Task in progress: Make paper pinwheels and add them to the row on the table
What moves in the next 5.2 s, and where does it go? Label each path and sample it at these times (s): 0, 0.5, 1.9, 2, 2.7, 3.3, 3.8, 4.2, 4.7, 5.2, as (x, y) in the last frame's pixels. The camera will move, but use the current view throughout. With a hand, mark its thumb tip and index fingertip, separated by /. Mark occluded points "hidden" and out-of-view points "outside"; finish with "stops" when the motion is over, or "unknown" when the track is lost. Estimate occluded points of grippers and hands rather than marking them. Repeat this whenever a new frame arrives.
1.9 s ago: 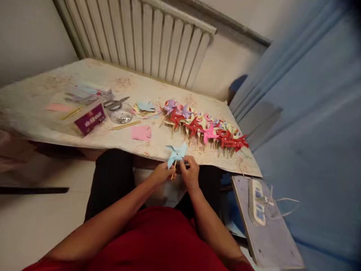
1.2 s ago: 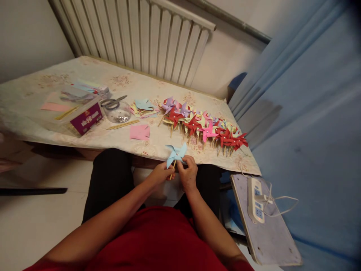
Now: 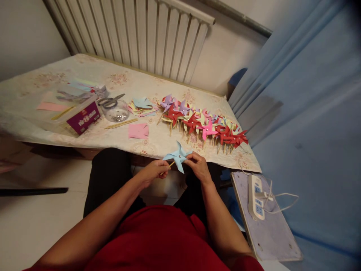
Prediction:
light blue paper pinwheel: (178, 157) (178, 157) (178, 157) (178, 157) (178, 157) (178, 156) (172, 150) stops
right hand: (185, 160)/(185, 161) (185, 161)/(184, 160) (184, 160)/(184, 160) (184, 160)/(184, 161) (183, 161)/(184, 161) (184, 160)/(184, 158) (187, 164)/(186, 166) (170, 173)/(168, 173) (169, 173)/(170, 174) (171, 172)/(172, 173)

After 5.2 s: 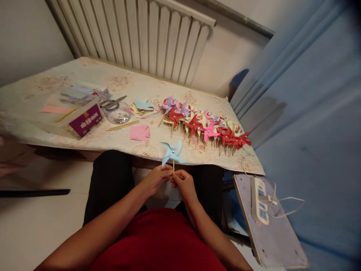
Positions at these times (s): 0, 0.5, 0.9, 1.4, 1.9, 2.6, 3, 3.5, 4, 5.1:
light blue paper pinwheel: (173, 153) (173, 153) (171, 153) (170, 155) (169, 156) (171, 154) (170, 155) (174, 157) (179, 160) (181, 161)
left hand: (175, 172)/(174, 173) (172, 173)/(172, 169) (162, 159)/(161, 161) (166, 159)/(162, 162) (168, 160)/(166, 163) (172, 162)/(171, 166) (175, 171)/(174, 171) (176, 176)/(176, 175) (177, 180)/(179, 179) (178, 182)/(181, 179)
right hand: (173, 175)/(173, 176) (175, 174)/(175, 175) (177, 173)/(177, 175) (176, 174)/(175, 176) (175, 175)/(175, 176) (173, 175)/(173, 177) (173, 176)/(172, 177) (186, 164)/(189, 157) (182, 167)/(184, 163) (183, 167)/(183, 166)

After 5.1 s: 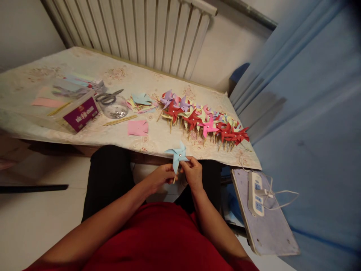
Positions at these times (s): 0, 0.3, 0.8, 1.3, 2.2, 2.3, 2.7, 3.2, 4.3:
left hand: (177, 176)/(180, 174) (177, 177)/(178, 174) (178, 177)/(179, 174) (177, 176)/(178, 174) (174, 172)/(174, 170) (174, 173)/(175, 171) (174, 177)/(177, 174) (175, 179)/(178, 177) (176, 172)/(173, 172)
right hand: (181, 161)/(181, 161) (182, 160)/(181, 162) (183, 161)/(182, 161) (183, 161)/(182, 160) (187, 164)/(188, 162) (189, 162)/(191, 159) (182, 164)/(183, 163) (181, 164)/(180, 164) (187, 165)/(189, 162)

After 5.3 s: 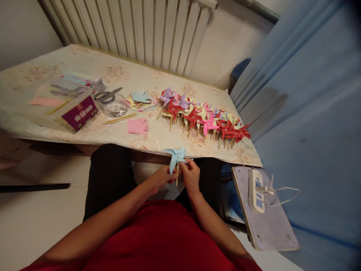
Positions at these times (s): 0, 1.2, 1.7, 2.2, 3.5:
light blue paper pinwheel: (177, 157) (177, 158) (174, 155) (171, 154) (160, 170)
left hand: (181, 175)/(177, 176) (181, 177)/(178, 177) (179, 172)/(176, 173) (176, 171)/(174, 171) (171, 166)/(169, 168)
right hand: (181, 163)/(180, 163) (180, 163)/(180, 163) (187, 166)/(188, 165) (174, 174)/(177, 173) (178, 163)/(177, 163)

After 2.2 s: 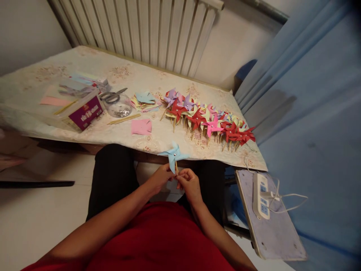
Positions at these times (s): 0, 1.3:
light blue paper pinwheel: (174, 156) (163, 171)
right hand: (177, 176)/(181, 175) (182, 165)/(181, 165)

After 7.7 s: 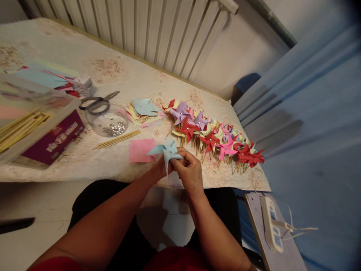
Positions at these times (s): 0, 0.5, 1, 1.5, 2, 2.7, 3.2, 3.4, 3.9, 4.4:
light blue paper pinwheel: (168, 151) (168, 151) (170, 151) (172, 150) (181, 144) (185, 144) stops
right hand: (172, 158)/(173, 159) (174, 157)/(173, 157) (179, 155)/(177, 154) (194, 164)/(190, 165) (187, 168)/(187, 169) (185, 166)/(185, 168) stops

